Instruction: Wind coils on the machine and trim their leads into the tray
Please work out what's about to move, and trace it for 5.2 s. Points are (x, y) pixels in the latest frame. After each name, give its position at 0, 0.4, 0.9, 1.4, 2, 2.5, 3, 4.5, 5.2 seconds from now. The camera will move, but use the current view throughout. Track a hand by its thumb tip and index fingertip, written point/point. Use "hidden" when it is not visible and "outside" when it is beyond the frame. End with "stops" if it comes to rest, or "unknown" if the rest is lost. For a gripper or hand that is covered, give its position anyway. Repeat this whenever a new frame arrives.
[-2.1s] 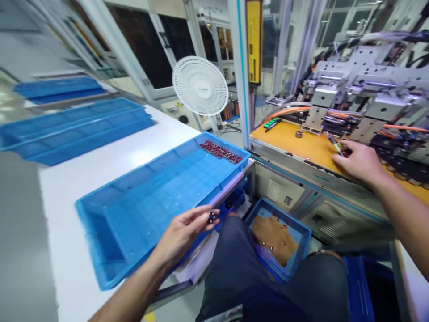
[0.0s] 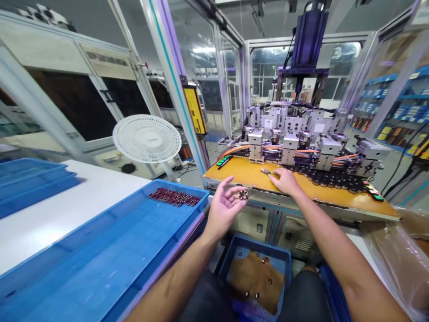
copper-wound stator: (243, 194) (223, 259) (226, 269) (227, 271) (240, 281) (246, 290) (249, 311) (240, 304) (237, 302)
left hand: (246, 200)/(233, 177) (226, 270)/(200, 242) (226, 284)/(207, 247) (230, 282)/(213, 242) (235, 297)/(239, 270) (242, 305)/(246, 281) (246, 321)/(253, 304) outside/(244, 292) outside/(243, 290)
right hand: (269, 175)/(272, 173) (251, 253)/(237, 240) outside/(242, 311) (245, 277)/(250, 285) (243, 279)/(251, 287) (248, 282)/(259, 291) (242, 304)/(245, 290) (250, 304)/(254, 319) (249, 301)/(240, 299)

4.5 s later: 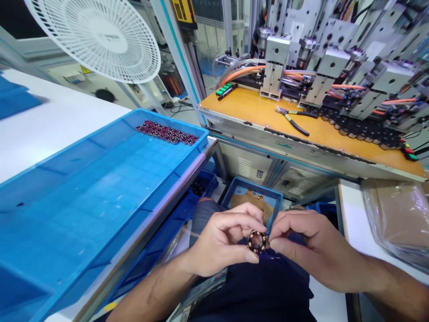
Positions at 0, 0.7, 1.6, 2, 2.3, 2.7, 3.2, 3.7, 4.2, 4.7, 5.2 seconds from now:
copper-wound stator: (257, 241) (254, 241) (260, 226) (259, 240) (261, 243) (258, 227) (258, 228) (253, 236) (256, 220) (257, 213) (255, 210)
left hand: (260, 270)/(266, 235) (253, 265)/(265, 235) (256, 236)/(262, 220) (242, 274)/(236, 243) (257, 249)/(265, 234) (251, 259)/(241, 236) (254, 241)/(259, 226) (245, 234)/(262, 226) (249, 243)/(233, 223) (258, 225)/(256, 213) (255, 225)/(251, 210)
right hand: (272, 246)/(277, 259) (271, 244)/(263, 243) (276, 229)/(271, 235) (277, 234)/(271, 242) (276, 240)/(272, 249) (274, 226)/(271, 232) (272, 233)/(270, 239) (271, 231)/(267, 239) (276, 215)/(271, 221) (276, 216)/(272, 222) (265, 217)/(267, 227)

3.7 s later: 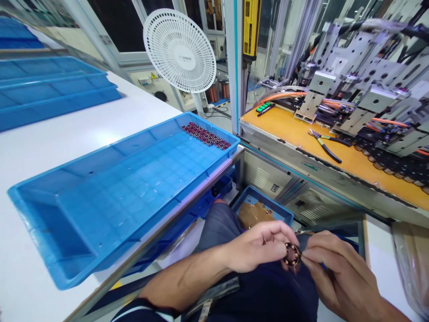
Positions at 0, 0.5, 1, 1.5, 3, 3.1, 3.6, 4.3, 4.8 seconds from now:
green-and-black wire cutters: (322, 140) (322, 140) (322, 140) (322, 140) (322, 140) (322, 140) (322, 140) (324, 141) (326, 168)
copper-wound stator: (291, 255) (293, 239) (290, 231) (289, 228) (295, 230) (296, 233) (291, 230) (281, 225) (261, 211)
left hand: (285, 251)/(294, 246) (287, 260)/(268, 236) (291, 244)/(288, 231) (287, 243)/(287, 227) (294, 241)/(304, 225) (293, 244)/(304, 228) (289, 239)/(302, 233) (277, 235)/(288, 234) (261, 220)/(267, 216)
right hand: (313, 254)/(307, 261) (313, 239)/(309, 244) (311, 240)/(308, 245) (298, 238)/(300, 248) (297, 252)/(304, 237) (303, 244)/(305, 245) (342, 244)/(340, 236) (329, 150)/(333, 146) (327, 179)/(326, 162)

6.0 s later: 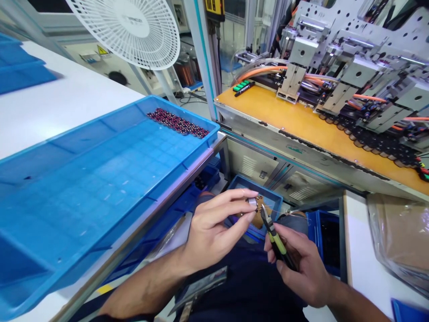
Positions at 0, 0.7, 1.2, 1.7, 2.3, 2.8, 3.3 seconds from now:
green-and-black wire cutters: (275, 237) (283, 243) (273, 243) (272, 239) (274, 233) (295, 109) (285, 110)
copper-wound stator: (253, 204) (253, 211) (251, 213) (248, 212) (242, 206) (161, 175) (183, 138)
left hand: (249, 215)/(258, 210) (245, 224)/(231, 215) (243, 223)/(230, 217) (240, 222)/(228, 215) (240, 218)/(238, 202) (156, 173)/(165, 170) (189, 137)/(187, 136)
right hand: (277, 264)/(272, 227) (288, 276)/(282, 232) (284, 284)/(280, 233) (279, 282)/(272, 231) (275, 255)/(266, 223) (297, 118)/(297, 104) (286, 114)/(289, 110)

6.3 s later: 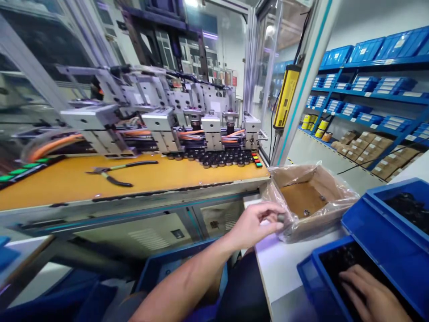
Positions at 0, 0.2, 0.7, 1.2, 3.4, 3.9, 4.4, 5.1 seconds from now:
bare metal stator core: (281, 217) (258, 243) (275, 310) (279, 321) (248, 292) (257, 286) (254, 286) (284, 321)
black plastic end cap: hidden hidden outside outside (252, 286) (254, 284) (250, 285) (278, 318)
left hand: (285, 224)/(287, 212) (261, 257)/(264, 239) outside/(282, 301) outside/(286, 312) (253, 313)/(251, 290) (267, 320)/(266, 282) (260, 312)/(263, 276) outside/(292, 311)

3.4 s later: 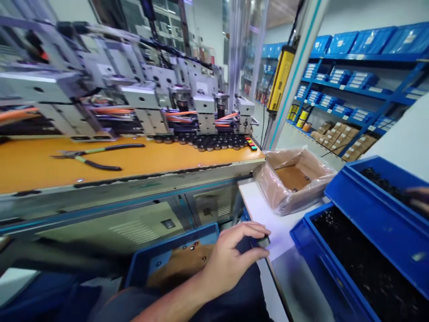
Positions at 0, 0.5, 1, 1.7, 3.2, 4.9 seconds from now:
bare metal stator core: (264, 241) (269, 238) (268, 237) (294, 254) (299, 255) hidden
black plastic end cap: (266, 237) (266, 238) (265, 237) (289, 253) (298, 258) hidden
left hand: (270, 254)/(266, 240) (282, 256)/(275, 236) (276, 252)/(274, 230) (298, 276)/(299, 247) (296, 259)/(298, 242) (191, 149)/(190, 142)

